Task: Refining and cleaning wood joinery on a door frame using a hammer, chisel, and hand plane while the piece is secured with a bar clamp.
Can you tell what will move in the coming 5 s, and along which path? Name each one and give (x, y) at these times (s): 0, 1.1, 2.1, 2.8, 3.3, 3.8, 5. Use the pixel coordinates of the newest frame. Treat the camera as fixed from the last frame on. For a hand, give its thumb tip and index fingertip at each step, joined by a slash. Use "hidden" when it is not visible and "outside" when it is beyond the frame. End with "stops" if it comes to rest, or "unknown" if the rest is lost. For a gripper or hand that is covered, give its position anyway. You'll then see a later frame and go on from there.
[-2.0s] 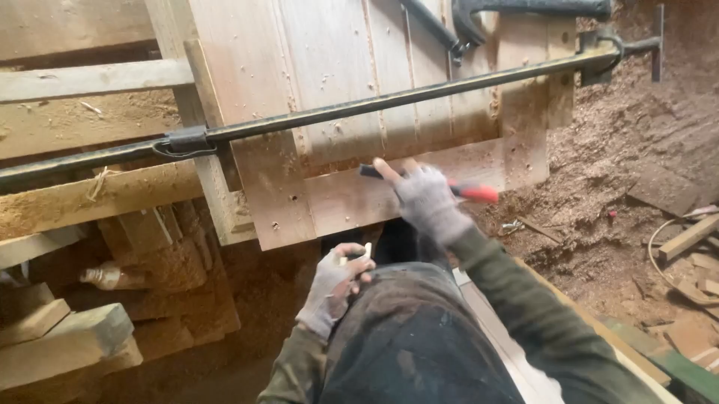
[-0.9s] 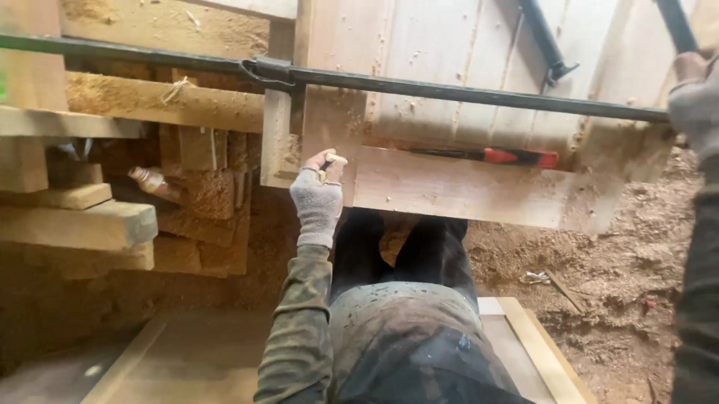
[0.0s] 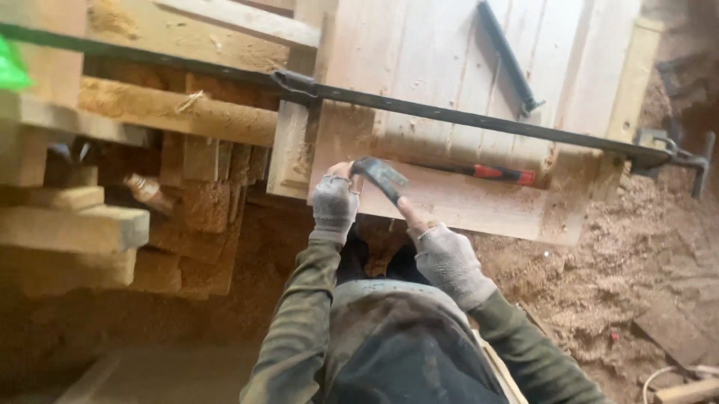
black claw hammer: (393, 193) (410, 202) (450, 231) (411, 196) (384, 186) (389, 191) (426, 164)
left hand: (357, 170)/(353, 163) (312, 187)/(305, 189) (312, 187)/(308, 189) (313, 185)/(310, 188) (318, 181)/(311, 185) (316, 181)/(311, 184) (370, 185)/(380, 191)
right hand: (412, 238)/(402, 201) (417, 239)/(406, 200) (433, 236)/(448, 222) (414, 225)/(406, 209) (408, 223)/(393, 193) (411, 224)/(394, 195) (424, 223)/(424, 217)

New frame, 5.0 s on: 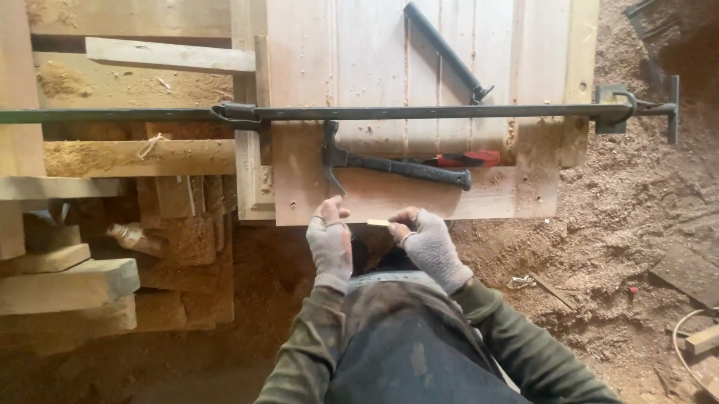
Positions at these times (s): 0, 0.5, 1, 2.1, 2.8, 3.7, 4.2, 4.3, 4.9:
red-handled chisel: (458, 159) (441, 161) (487, 165) (438, 267) (446, 269) (450, 271) (444, 275) stops
left hand: (329, 197)/(341, 201) (378, 234)/(372, 225) (377, 235)/(381, 232) (385, 224)/(390, 225) (384, 227)/(388, 227) (391, 226)/(391, 229) stops
right hand: (389, 225)/(389, 219) (455, 169)/(444, 154) (494, 182)/(495, 164) (415, 238)/(412, 244) (414, 251)/(394, 224) (414, 246)/(414, 247) (407, 247)/(401, 235) (409, 247)/(398, 229) (405, 242)/(403, 237)

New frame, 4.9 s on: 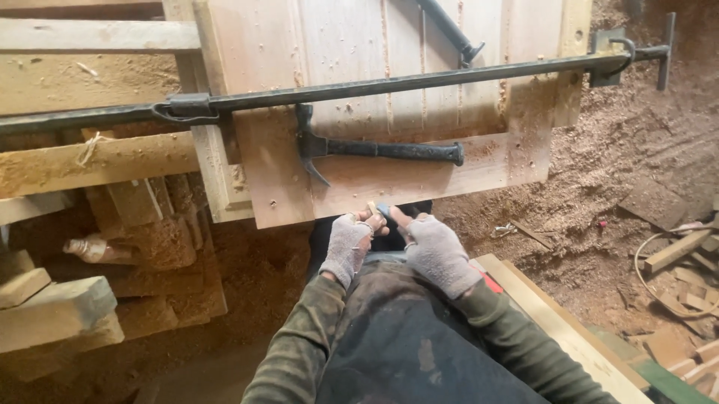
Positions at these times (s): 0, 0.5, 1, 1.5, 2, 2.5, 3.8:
red-handled chisel: (438, 248) (438, 250) (434, 250) (434, 246) (431, 246) (436, 247) (475, 171)
small wooden peg: (372, 208) (374, 205) (376, 205) (366, 203) (368, 204) (370, 204) (363, 233)
left hand: (383, 215)/(381, 213) (385, 219)/(382, 215) (391, 216)/(386, 214) (380, 214)/(380, 217) (381, 215)/(380, 218) (384, 214)/(379, 215) (370, 242)/(364, 228)
right hand: (400, 231)/(397, 224) (403, 230)/(393, 216) (403, 242)/(388, 210) (400, 237)/(386, 218) (399, 231)/(401, 232) (399, 231)/(402, 233) (455, 177)/(435, 148)

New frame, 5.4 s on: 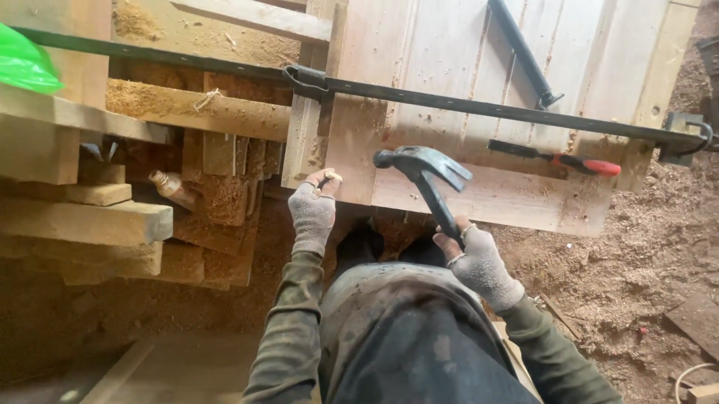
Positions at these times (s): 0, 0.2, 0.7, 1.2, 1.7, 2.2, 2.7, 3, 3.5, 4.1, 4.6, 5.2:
black claw hammer: (429, 193) (413, 198) (379, 204) (479, 254) (409, 217) (380, 188) (393, 179) (381, 200) (372, 196) (388, 205) (383, 195) (388, 189)
left hand: (340, 178)/(332, 172) (341, 176)/(334, 172) (341, 184)/(337, 178) (319, 179)/(332, 191) (323, 174)/(337, 184) (322, 176)/(335, 187) (322, 177)/(333, 186) (318, 179)/(332, 188) (319, 182)/(330, 178) (325, 179)/(337, 180) stops
right hand: (437, 237)/(441, 229) (426, 240)/(427, 212) (414, 243)/(393, 208) (458, 266)/(439, 238) (411, 224)/(388, 201) (417, 236)/(400, 214) (409, 225)/(398, 188) (413, 237)/(398, 213) (402, 232)/(382, 205) (410, 237)/(400, 219) (404, 229)/(393, 205) (407, 231)/(404, 213)

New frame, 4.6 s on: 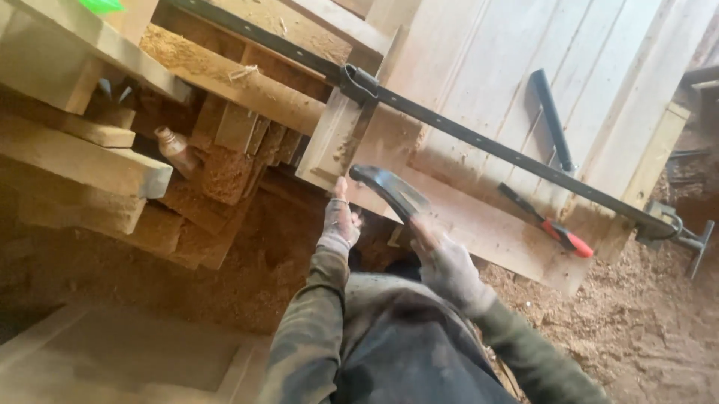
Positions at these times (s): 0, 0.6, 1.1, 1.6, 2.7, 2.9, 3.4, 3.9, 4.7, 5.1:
red-handled chisel: (546, 222) (546, 222) (546, 222) (546, 222) (717, 296) (690, 335) (641, 348) (612, 332) stops
black claw hammer: (403, 208) (408, 203) (396, 206) (435, 184) (427, 179) stops
small wooden peg: hidden hidden hidden (353, 265) (518, 374) (509, 370) (527, 278) (511, 277) (527, 279) (520, 276)
left hand: (347, 175)/(354, 185) (344, 177)/(353, 189) (343, 181)/(349, 189) (361, 248)/(360, 244) (523, 378)/(517, 373) (513, 372)/(509, 365) (534, 285)/(525, 285) (516, 282)/(515, 287) (532, 283)/(528, 286) (527, 286)/(522, 288)
right hand: (415, 244)/(411, 220) (417, 248)/(418, 230) (414, 244)/(407, 218) (449, 199)/(447, 177) (648, 289)/(662, 262) (643, 325)/(632, 323) (588, 325)/(587, 308) (557, 313)/(546, 299) (566, 302)/(555, 290) (560, 313)/(546, 287)

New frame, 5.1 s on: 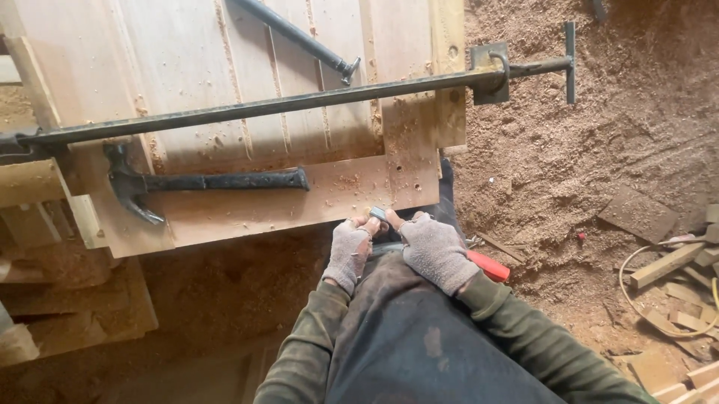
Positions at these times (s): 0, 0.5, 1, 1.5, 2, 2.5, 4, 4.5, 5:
red-handled chisel: (438, 244) (432, 245) (435, 248) (436, 248) (439, 249) (436, 248) (391, 143) stops
black claw hammer: (195, 182) (195, 182) (195, 182) (195, 182) (195, 182) (195, 182) (287, 187) (565, 252) (531, 240)
small wooden peg: (368, 213) (368, 211) (367, 212) (370, 211) (374, 213) (373, 211) (339, 263) (394, 183) (392, 163)
left hand: (378, 221)/(378, 224) (381, 221)/(377, 222) (373, 222)/(374, 222) (380, 219)/(378, 218) (385, 219)/(380, 220) (384, 217)/(380, 219) (344, 265)/(339, 255) (399, 185)/(398, 177) (398, 164)/(390, 159)
right hand: (406, 240)/(386, 218) (398, 235)/(384, 216) (397, 236)/(399, 237) (400, 238)/(395, 231) (406, 234)/(398, 224) (402, 238)/(388, 211) (342, 233)/(336, 213) (551, 278)/(555, 270) (535, 271)/(535, 249)

